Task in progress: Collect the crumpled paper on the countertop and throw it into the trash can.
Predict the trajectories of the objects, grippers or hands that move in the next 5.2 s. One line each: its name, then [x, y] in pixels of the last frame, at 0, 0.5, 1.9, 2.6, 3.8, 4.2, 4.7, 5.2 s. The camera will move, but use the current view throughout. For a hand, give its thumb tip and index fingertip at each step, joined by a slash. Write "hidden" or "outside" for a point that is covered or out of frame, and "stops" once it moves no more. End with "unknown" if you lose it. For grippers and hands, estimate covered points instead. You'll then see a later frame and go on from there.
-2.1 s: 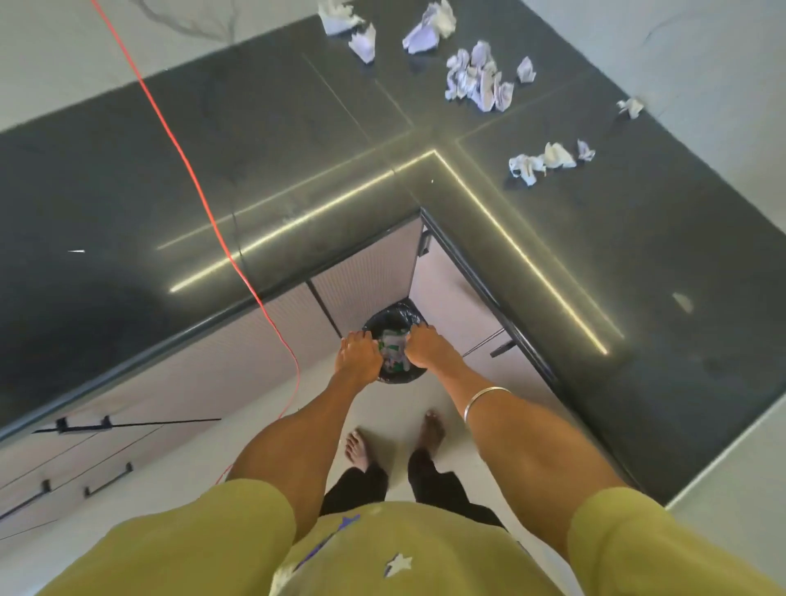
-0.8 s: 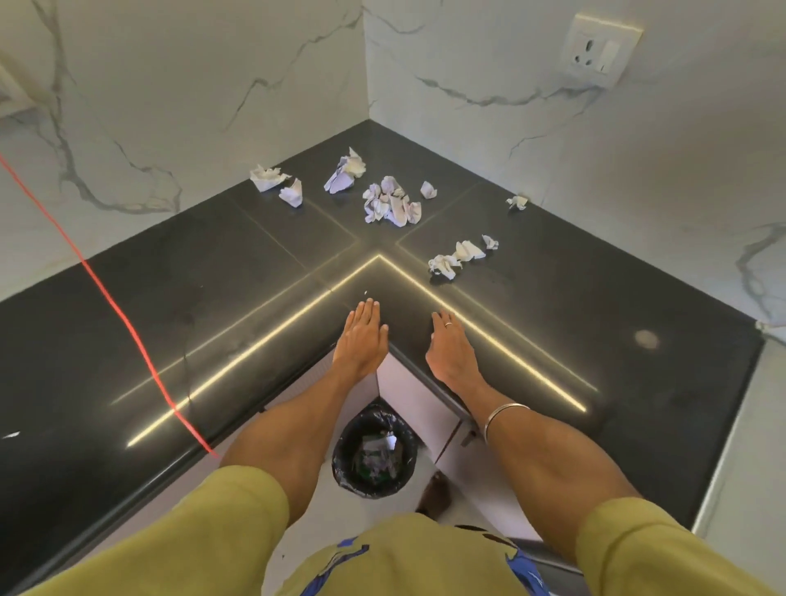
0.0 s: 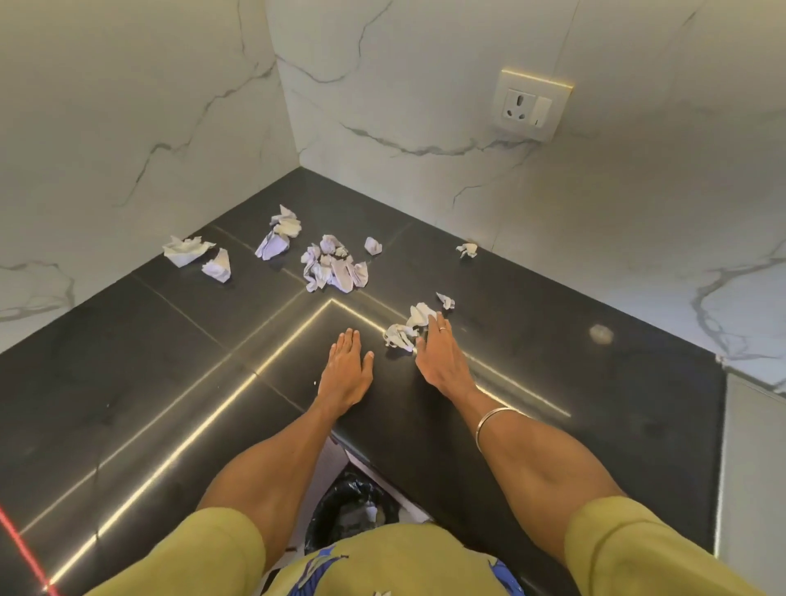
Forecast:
crumpled white paper wad: [410, 328] [400, 324] [382, 312] [391, 306] [394, 291] [391, 281] [388, 282] [371, 293]
small white paper scrap: [446, 301] [446, 301] [446, 301] [410, 292] hidden hidden hidden hidden
small crumpled cream paper: [467, 249] [467, 249] [467, 249] [467, 249] [467, 249] [467, 249] [451, 264] [407, 278]
left hand: [367, 353]/[351, 331] [360, 311]/[357, 335] [379, 298]/[386, 303] [382, 289]/[387, 295] [395, 272]/[390, 277] [391, 265]/[387, 269] [390, 263]/[387, 269] [370, 273]/[376, 278]
right hand: [422, 338]/[433, 314] [400, 332]/[399, 324] [380, 307]/[377, 299] [405, 288]/[406, 287] [406, 264]/[403, 260] [458, 268]/[459, 238] [460, 276]/[451, 263] [407, 275]/[401, 272]

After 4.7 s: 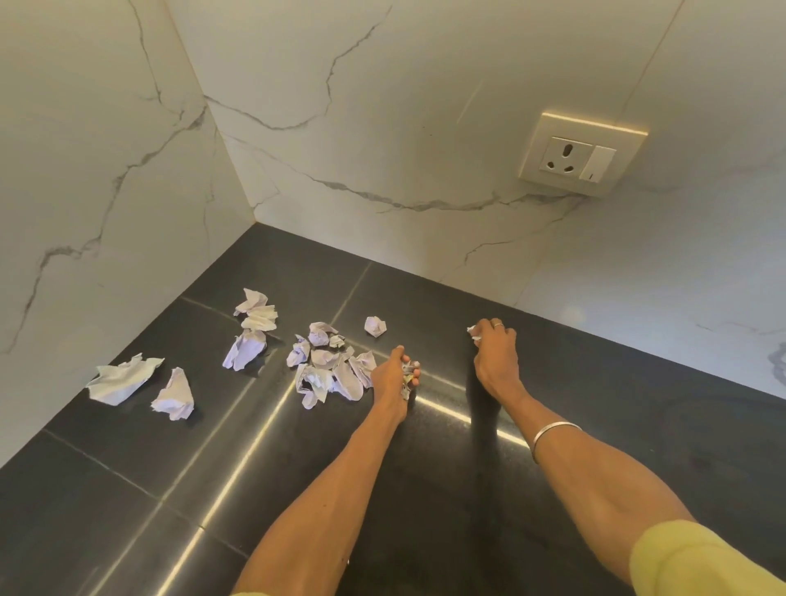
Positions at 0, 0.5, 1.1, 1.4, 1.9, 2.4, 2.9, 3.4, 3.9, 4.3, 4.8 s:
crumpled white paper wad: [408, 376] [392, 401] [354, 446] [331, 445] [325, 429] [328, 428] [317, 443] [329, 446] [332, 435] stops
small crumpled cream paper: [474, 333] [431, 369] [352, 411] hidden hidden hidden hidden hidden hidden hidden hidden
long crumpled pale pink paper: [346, 379] [346, 379] [346, 379] [346, 379] [346, 379] [340, 383] [304, 412] hidden hidden hidden hidden
left hand: [406, 351]/[406, 364] [386, 374]/[397, 384] [338, 404]/[357, 404] [328, 409]/[328, 413] [316, 399]/[317, 407] [318, 396]/[325, 404] [275, 408]/[317, 403] [330, 404]/[334, 399] [335, 397]/[332, 400] [340, 398]/[337, 400] [343, 398]/[339, 398]
right hand: [493, 353]/[477, 336] [433, 370]/[425, 366] [346, 438]/[342, 418] [328, 434]/[321, 397] [346, 414]/[355, 384] [362, 399]/[361, 411] [319, 435]/[298, 427] [338, 432]/[317, 431] [373, 387]/[359, 356] [373, 385]/[371, 375] [371, 354]/[372, 311]

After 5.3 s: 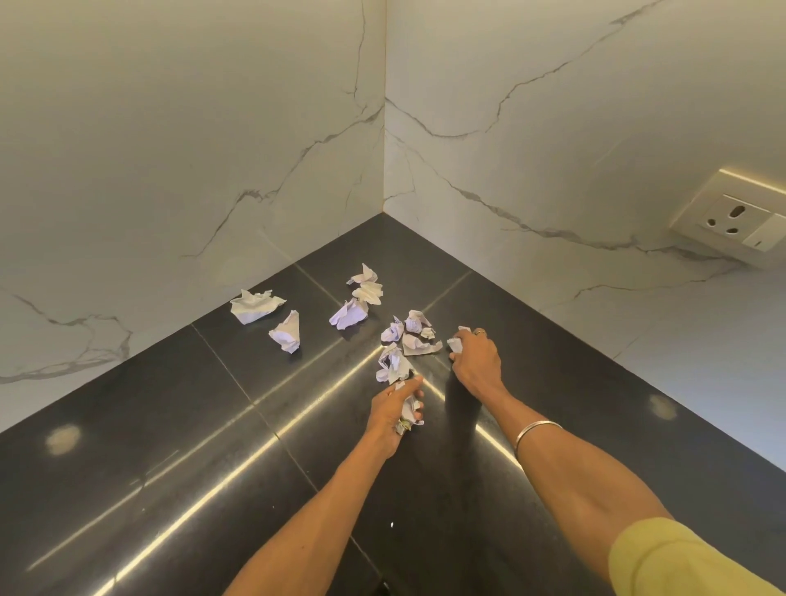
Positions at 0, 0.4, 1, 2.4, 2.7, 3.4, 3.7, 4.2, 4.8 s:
crumpled white paper wad: [409, 414] [407, 410] [387, 426] [359, 424] stops
small white paper ball: [456, 344] [425, 374] hidden hidden hidden hidden hidden hidden hidden
crumpled lilac-white paper: [393, 365] [393, 365] [393, 365] [385, 375] [391, 382] [426, 370] [417, 361] [407, 367] [420, 382]
flat crumpled white paper: [420, 347] [420, 347] [420, 347] [420, 347] [420, 347] [420, 347] [412, 344] [406, 352] [428, 371]
left hand: [425, 382]/[423, 387] [403, 365]/[419, 378] [386, 389]/[403, 390] [359, 388]/[369, 395] stops
right hand: [456, 355]/[459, 337] [425, 385]/[417, 379] [392, 403]/[388, 396] [378, 391]/[385, 376] [383, 393]/[394, 383] [427, 370]/[429, 379] [413, 366]/[413, 361] [414, 373]/[412, 375] [429, 387]/[428, 381]

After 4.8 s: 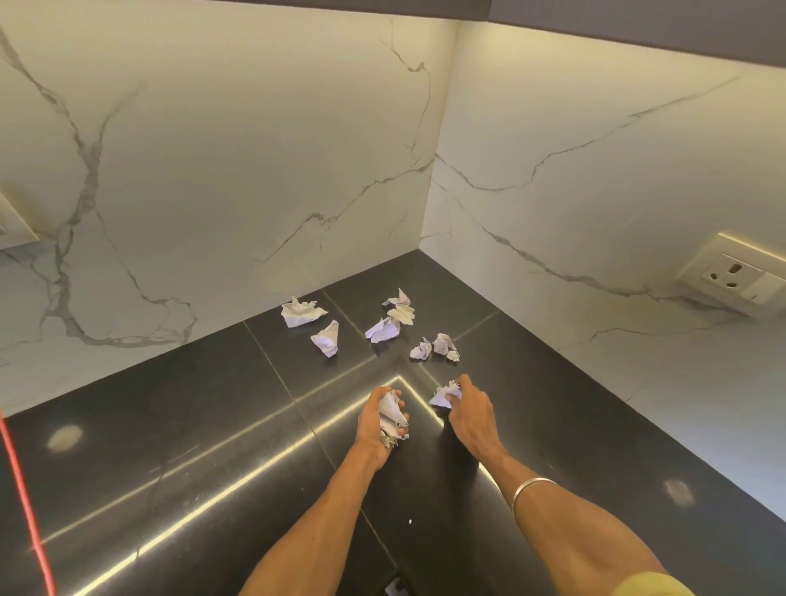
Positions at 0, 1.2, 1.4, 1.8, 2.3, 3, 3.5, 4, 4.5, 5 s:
crumpled white paper wad: [392, 419] [451, 583] outside outside outside outside outside hidden hidden hidden
left hand: [395, 391]/[402, 399] [445, 541]/[445, 550] [428, 595]/outside outside outside outside outside outside outside outside
right hand: [453, 402]/[452, 395] [470, 556]/[466, 546] outside outside outside outside outside outside outside outside

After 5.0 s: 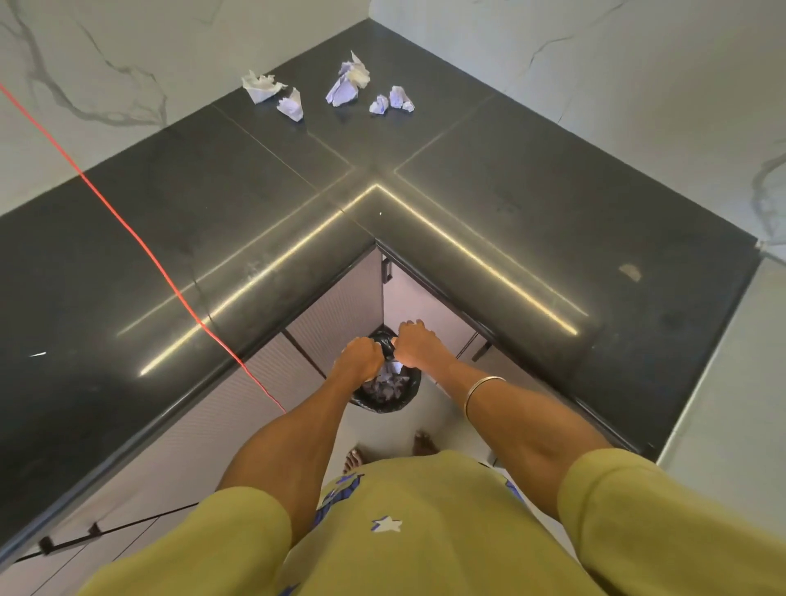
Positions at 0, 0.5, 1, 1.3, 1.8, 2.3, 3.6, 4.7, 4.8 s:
small lilac paper ball: [379, 104] [379, 104] [379, 104] [379, 104] [379, 104] [379, 104] [332, 122] hidden hidden
crumpled pinkish paper ball: [400, 98] [400, 98] [400, 98] [400, 98] [400, 98] [400, 98] [350, 111] hidden hidden
left hand: [372, 346]/[367, 366] [361, 271]/[361, 250] [357, 211]/[353, 195] [363, 174]/[357, 163] [367, 132]/[368, 142] [367, 120]/[363, 104] [332, 123]/[342, 112] [320, 105]/[322, 105] [318, 109]/[321, 105]
right hand: [397, 343]/[404, 330] [385, 278]/[389, 251] [389, 216]/[392, 193] [409, 173]/[403, 166] [418, 132]/[407, 122] [402, 103]/[404, 82] [346, 110]/[349, 111] [324, 103]/[311, 74] [324, 97]/[314, 76]

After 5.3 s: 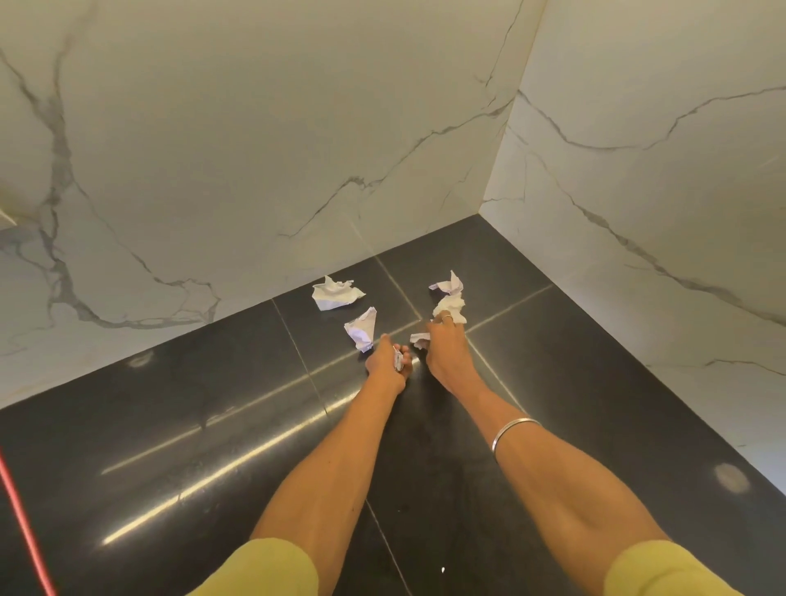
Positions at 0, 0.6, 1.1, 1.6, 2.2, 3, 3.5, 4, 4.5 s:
crumpled lavender paper: [421, 340] [416, 345] [400, 372] [403, 363] [400, 347] [404, 338] [402, 342] [398, 357] hidden
pointed pinkish paper scrap: [448, 284] [448, 284] [448, 284] [448, 284] [448, 284] [448, 285] [448, 309] [409, 330] [367, 377]
left hand: [389, 338]/[395, 349] [384, 348]/[406, 364] [388, 348]/[413, 365] [401, 353]/[403, 362] [402, 342]/[400, 344] [401, 331]/[402, 336] [400, 331]/[401, 336] [392, 331]/[396, 338] [357, 363]/[383, 369]
right hand: [432, 347]/[431, 337] [409, 343]/[406, 355] [392, 370]/[392, 372] [435, 356]/[419, 349] [441, 333]/[437, 318] [448, 312]/[453, 269] [455, 313]/[444, 305] [412, 333]/[403, 322] [358, 386]/[360, 383]

